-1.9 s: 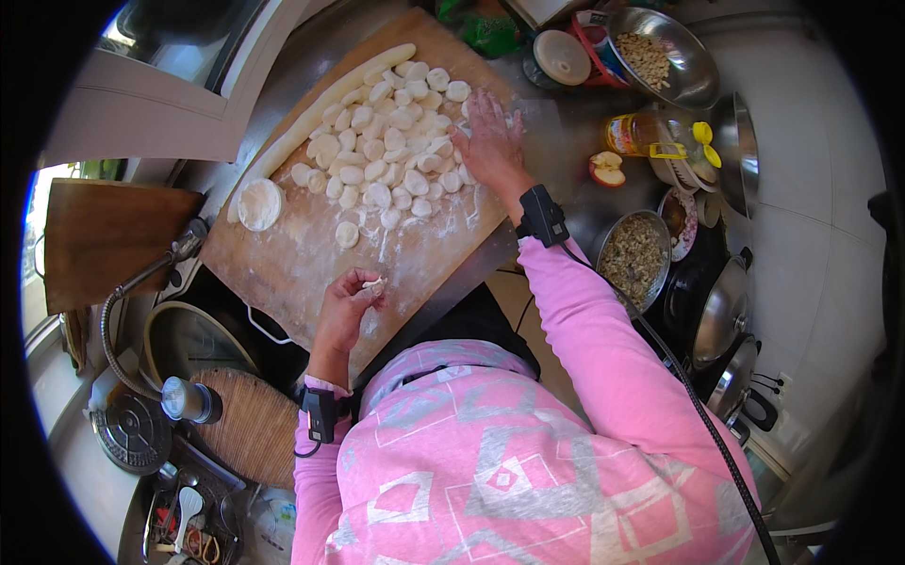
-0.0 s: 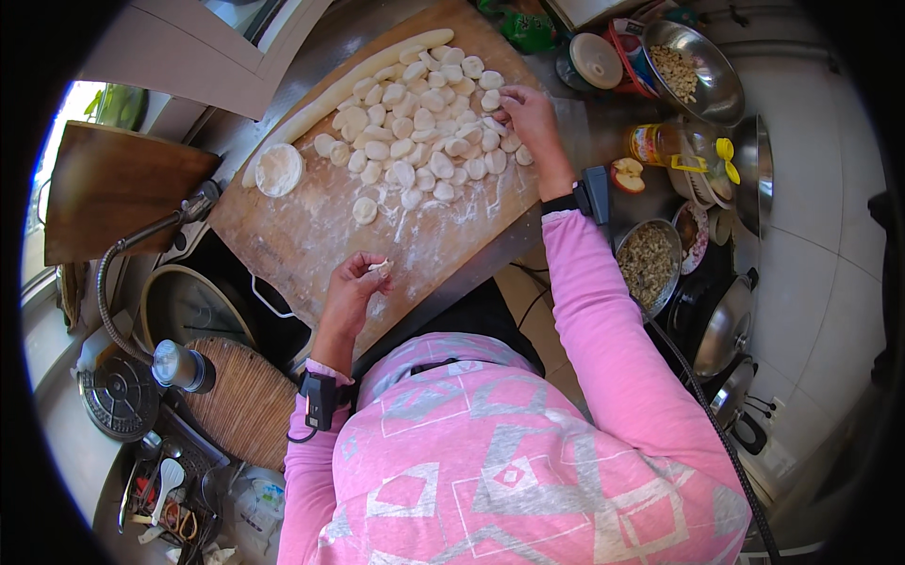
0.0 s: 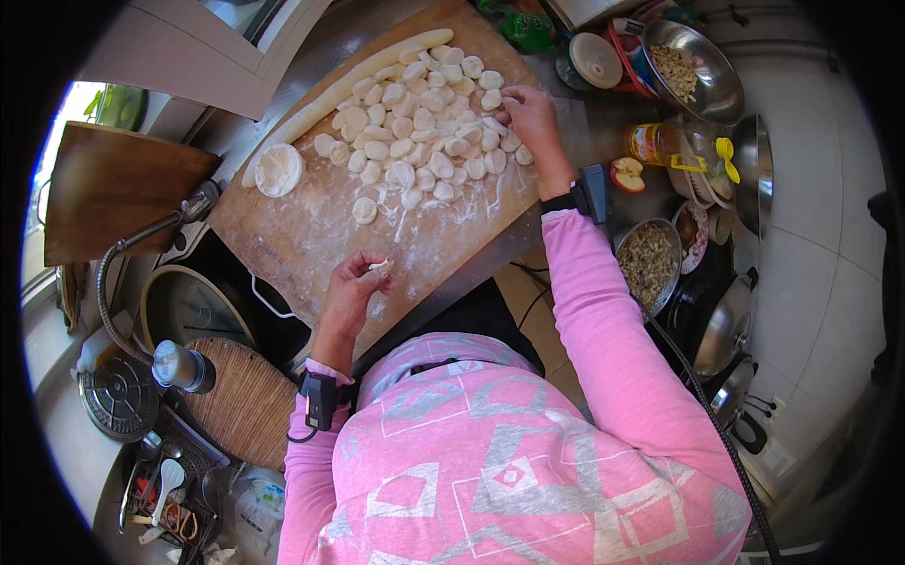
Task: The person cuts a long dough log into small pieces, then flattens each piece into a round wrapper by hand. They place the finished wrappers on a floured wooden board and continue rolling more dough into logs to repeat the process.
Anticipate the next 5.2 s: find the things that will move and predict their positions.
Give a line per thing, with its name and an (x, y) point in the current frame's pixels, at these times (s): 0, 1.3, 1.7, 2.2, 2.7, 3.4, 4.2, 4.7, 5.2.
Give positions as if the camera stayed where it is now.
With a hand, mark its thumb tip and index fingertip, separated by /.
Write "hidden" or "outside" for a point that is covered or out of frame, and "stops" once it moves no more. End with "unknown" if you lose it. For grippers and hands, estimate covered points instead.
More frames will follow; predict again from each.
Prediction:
small dough scrap: (378, 264) (413, 283) (407, 276) (399, 270) (398, 266) (394, 266) (383, 260) (390, 265) (356, 253)
left hand: (384, 269)/(384, 260) (411, 279)/(415, 282) (405, 274)/(407, 276) (399, 269)/(401, 271) (395, 265)/(397, 266) (392, 264)/(394, 266) (382, 257)/(385, 258) (388, 261)/(390, 262) (351, 250)/(353, 247)
right hand: (501, 99)/(499, 97) (505, 111)/(505, 105) (499, 96)/(501, 95) (497, 103)/(506, 104) (498, 103)/(497, 98) (501, 101)/(499, 98) (497, 163)/(491, 146) (462, 186)/(463, 162) (490, 170)/(499, 156)

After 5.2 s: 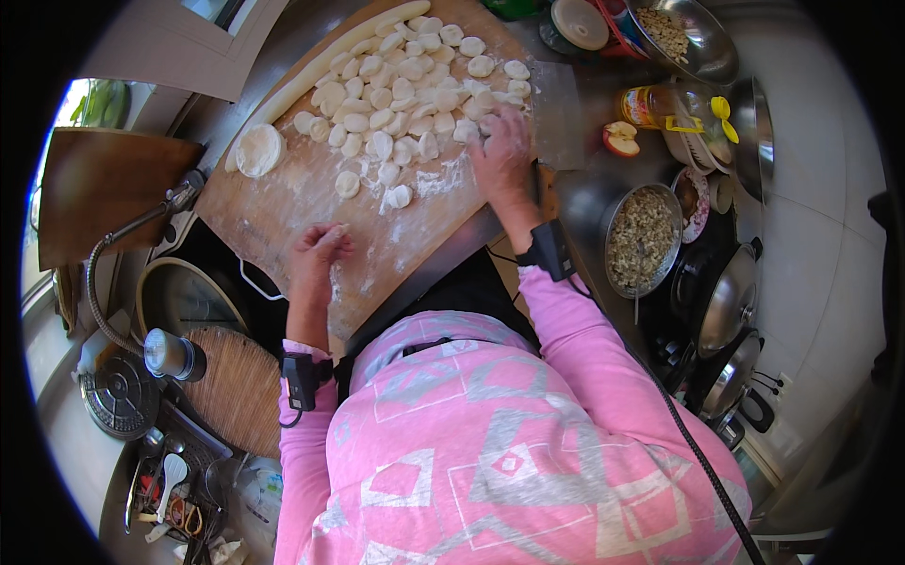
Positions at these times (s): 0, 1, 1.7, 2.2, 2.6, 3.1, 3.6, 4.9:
small dough scrap: (341, 229) (275, 201) stops
round dough piece: (472, 47) (472, 47) (472, 47) (461, 42) (452, 38) (386, 137) (330, 209) (340, 225)
left hand: (337, 228)/(340, 225) (281, 212)/(270, 196) (285, 216)/(263, 201) (292, 216)/(271, 202) (293, 217)/(272, 202) (306, 215)/(296, 199) (321, 214)/(334, 210) (338, 221)/(352, 212)
right hand: (476, 138)/(485, 123) (498, 118)/(502, 114) (476, 95)/(506, 59) (450, 82)/(467, 45) (457, 45)/(453, 28) (398, 124)/(391, 119) (348, 210)/(332, 192) (357, 227)/(345, 210)

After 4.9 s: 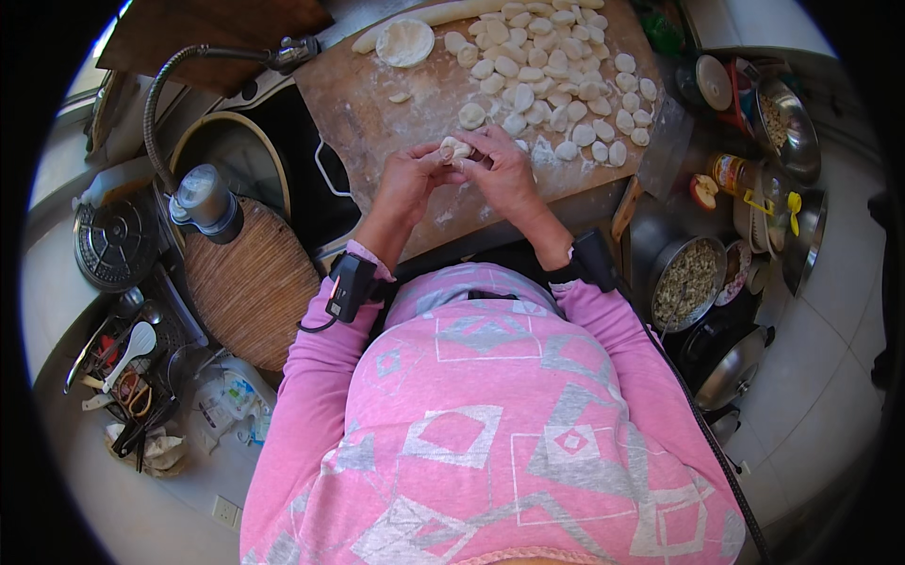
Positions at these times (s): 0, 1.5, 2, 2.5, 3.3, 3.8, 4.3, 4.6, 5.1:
small dough scrap: (399, 97) (394, 99) (406, 141) hidden hidden hidden hidden hidden hidden
round dough piece: (454, 148) (376, 140) (400, 149) hidden hidden hidden hidden hidden hidden
left hand: (446, 145)/(458, 144) (355, 128)/(381, 118) (400, 149)/(413, 129) (411, 123)/(483, 112) (472, 157)/(548, 119) (461, 228)/(545, 148) (420, 270)/(485, 160) (406, 259)/(485, 157) (403, 195)/(466, 139)
right hand: (464, 159)/(458, 138) (401, 105)/(402, 103) (417, 142)/(418, 132) (402, 202)/(407, 131) (440, 265)/(438, 179) (453, 326)/(457, 233) (424, 317)/(407, 231) (392, 347)/(355, 289) (391, 225)/(379, 150)

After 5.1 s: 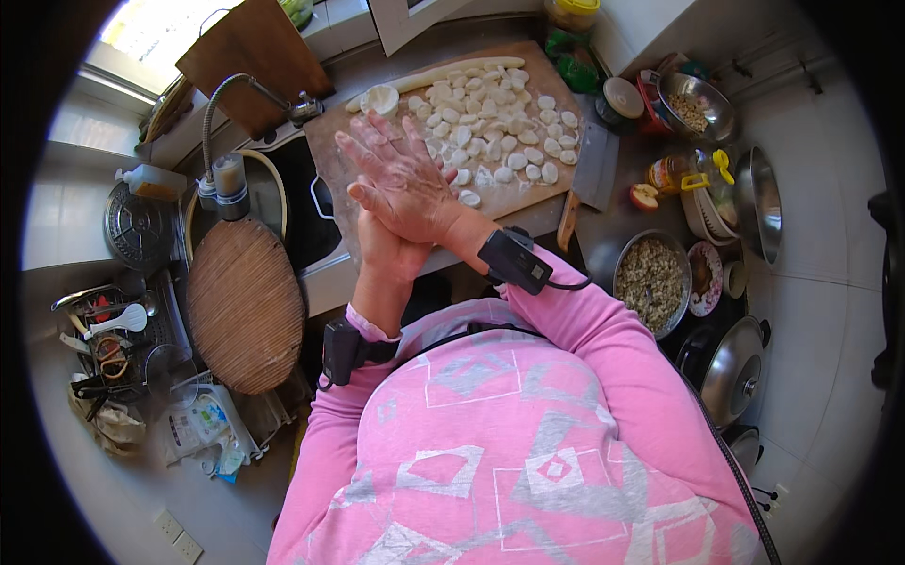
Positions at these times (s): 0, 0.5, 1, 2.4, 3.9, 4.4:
round dough piece: hidden hidden hidden hidden (408, 186) (462, 166)
left hand: (362, 175)/(409, 147) (391, 187)/(400, 190) (398, 164)/(384, 142) (359, 151)/(357, 152) (404, 183)/(392, 183) (459, 175)/(461, 157)
right hand: (351, 193)/(347, 136) (454, 164)/(447, 176) (449, 195)/(445, 203) (429, 200)/(422, 206) (437, 217)/(439, 222) (494, 185)/(492, 180)

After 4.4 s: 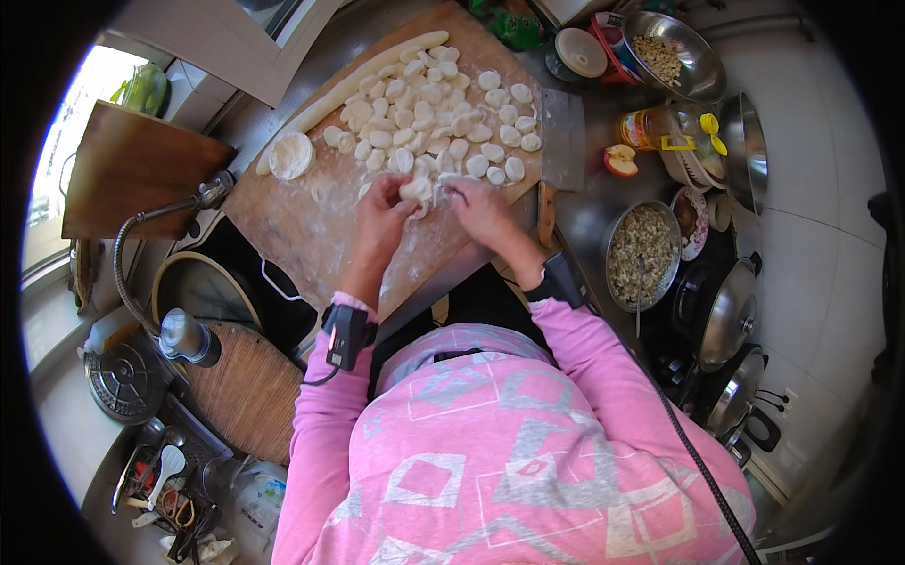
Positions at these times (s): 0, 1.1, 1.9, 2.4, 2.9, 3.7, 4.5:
long dough log: (339, 93) (339, 93) (339, 93) (339, 93) (339, 93) (339, 101) (317, 94)
pile of cut dough pieces: (427, 116) (418, 119) (419, 118) (422, 107) (407, 107) (413, 120) (413, 120)
left hand: (412, 201)/(407, 177) (413, 204)/(397, 198) (464, 173)/(468, 171) (448, 162)/(445, 137) (442, 127)/(441, 94) (278, 140)/(272, 145) (244, 135)/(235, 125)
right hand: (453, 197)/(449, 188) (479, 103)/(488, 77) (502, 131)/(510, 117) (515, 111)/(530, 91) (455, 66)/(451, 57) (404, 63)/(404, 44) (376, 55)/(380, 35)

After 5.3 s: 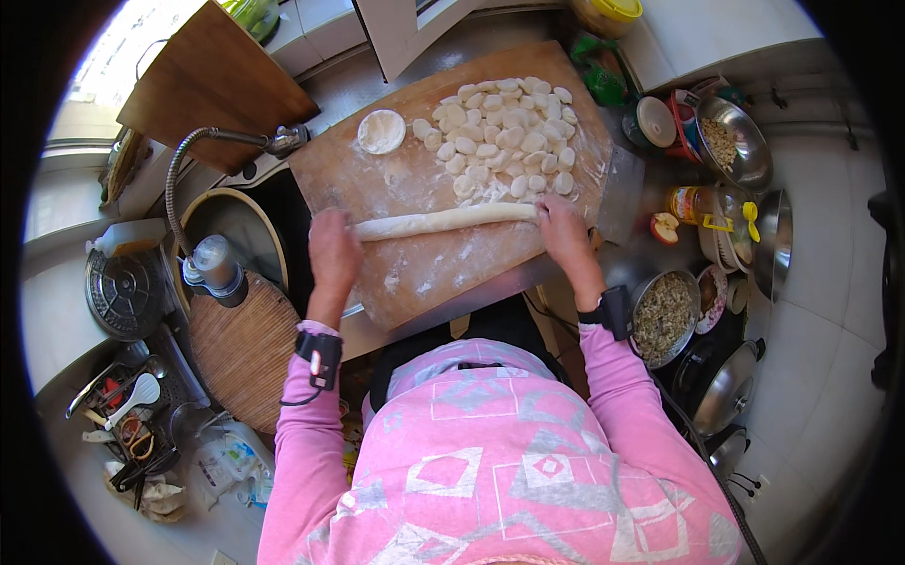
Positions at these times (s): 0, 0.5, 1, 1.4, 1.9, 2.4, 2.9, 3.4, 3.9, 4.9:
long dough log: (444, 220) (451, 247) (456, 223) (456, 223) (456, 223) (456, 223) (456, 223) (445, 216) (455, 215) (455, 215)
pile of cut dough pieces: (502, 137) (502, 137) (511, 125) (514, 107) (507, 112) (519, 116) (511, 115) stops
left hand: (356, 229)/(352, 214) (453, 279)/(451, 244) (484, 194)/(467, 190) (482, 165)/(472, 159) (498, 92)/(482, 68) (479, 121)/(467, 93) (490, 175)/(488, 175) (470, 228)/(472, 222) (438, 275)/(442, 267) (410, 260)/(414, 252)
right hand: (535, 215)/(535, 200) (469, 276)/(472, 239) (522, 194)/(527, 192) (547, 162)/(550, 161) (545, 97)/(556, 82) (576, 161)/(581, 144) (558, 185)/(554, 184) (541, 175)/(540, 161) (547, 179)/(544, 163) (565, 171)/(590, 145)

